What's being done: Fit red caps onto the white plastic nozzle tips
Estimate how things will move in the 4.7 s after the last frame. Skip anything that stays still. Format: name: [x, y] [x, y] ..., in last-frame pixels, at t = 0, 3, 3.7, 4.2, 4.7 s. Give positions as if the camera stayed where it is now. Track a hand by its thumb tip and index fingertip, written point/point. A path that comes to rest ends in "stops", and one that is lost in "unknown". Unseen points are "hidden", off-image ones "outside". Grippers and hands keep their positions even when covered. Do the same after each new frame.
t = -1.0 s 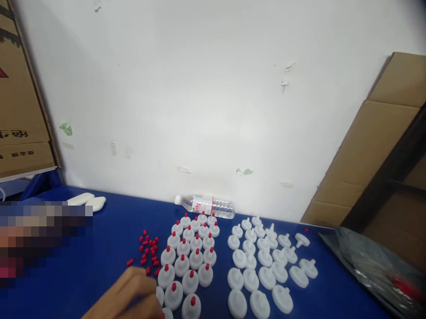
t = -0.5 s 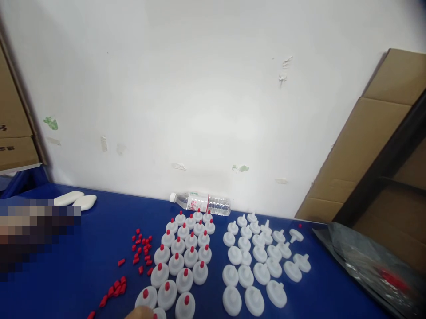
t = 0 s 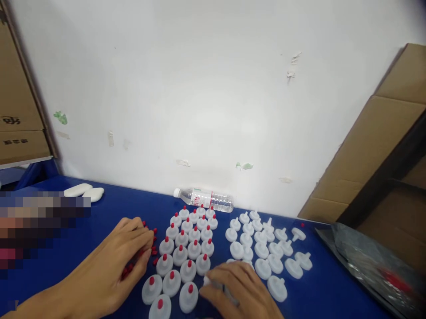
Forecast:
white plastic nozzle: [152, 289] [152, 289] [153, 294] [176, 307] outside
left hand: [153, 251]/[146, 263] [142, 238]/[126, 267] [157, 281]/[152, 298] unknown

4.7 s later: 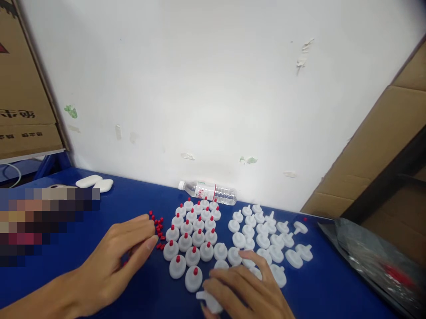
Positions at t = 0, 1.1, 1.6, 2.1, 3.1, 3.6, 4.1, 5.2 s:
white plastic nozzle: [212, 301] [215, 276] [215, 276] [215, 276] hidden hidden hidden hidden
white plastic nozzle: [194, 278] [193, 288] [194, 303] outside [210, 288] [212, 280] [212, 280] hidden
white plastic nozzle: [177, 267] [177, 267] [177, 267] [177, 267] [177, 267] [180, 290] outside [202, 288]
left hand: [152, 244]/[149, 260] [186, 314]/[202, 284] unknown
right hand: [216, 280]/[207, 284] [204, 289]/[205, 276] [200, 305]/outside [204, 299]/[196, 307] [203, 288]/[201, 275] unknown

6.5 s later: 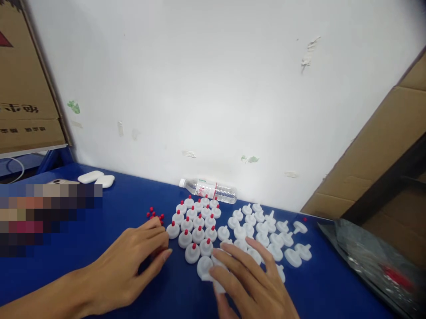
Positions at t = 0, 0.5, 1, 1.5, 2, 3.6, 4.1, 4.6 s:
white plastic nozzle: [192, 253] [192, 253] [185, 275] [192, 310] [190, 314] [203, 305] hidden hidden
white plastic nozzle: [185, 238] [185, 238] [185, 238] [185, 238] [185, 238] [176, 265] [193, 314] [200, 308]
left hand: [168, 246]/[160, 263] [173, 274]/[194, 244] [176, 282]/[190, 270] [173, 310]/[182, 318] [169, 285]/[161, 307] [174, 258]/[181, 263] unknown
right hand: [224, 275]/[212, 273] [199, 290]/[204, 302] [205, 282]/[200, 280] [203, 296]/[191, 286] [201, 303]/[194, 291] [202, 303]/[198, 261] [194, 315]/[185, 301] [214, 293]/[203, 294]

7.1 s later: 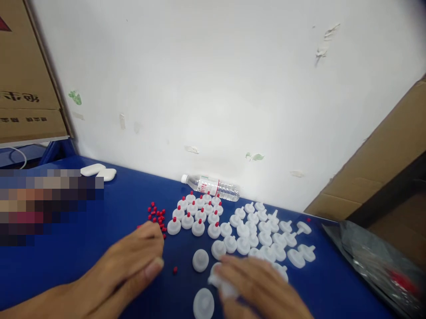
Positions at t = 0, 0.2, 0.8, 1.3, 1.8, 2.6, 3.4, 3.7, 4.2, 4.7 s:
white plastic nozzle: [214, 230] [214, 230] [214, 230] [214, 230] [214, 230] [214, 230] [209, 239] [197, 270] [201, 275] [205, 281]
left hand: [160, 271]/[158, 294] [171, 260]/[174, 269] [170, 254]/[168, 267] [171, 255]/[170, 266] [171, 254]/[171, 266] [171, 258]/[169, 269] [172, 255]/[169, 269] [170, 273]/[178, 284] [174, 318]/outside [161, 221]/[149, 245]

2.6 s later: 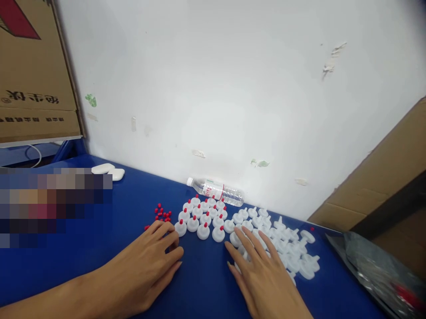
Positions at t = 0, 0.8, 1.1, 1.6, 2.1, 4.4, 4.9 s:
white plastic nozzle: [218, 234] [216, 242] [204, 272] [208, 278] [212, 284] hidden hidden
left hand: [179, 259]/[176, 270] [179, 257]/[176, 270] [179, 274]/[186, 285] [181, 318]/outside [171, 222]/[159, 246] unknown
right hand: [229, 264]/[224, 243] [215, 278]/[210, 244] [196, 303]/[198, 271] unknown

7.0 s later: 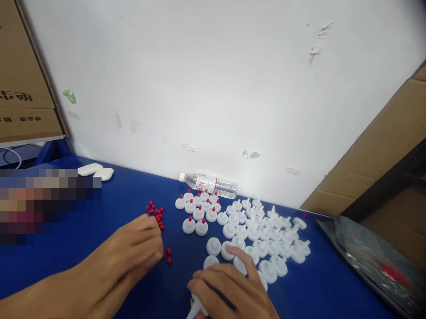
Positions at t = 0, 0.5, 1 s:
right hand: [205, 285]/[189, 288] [195, 287]/[195, 286] [194, 284]/[201, 286]

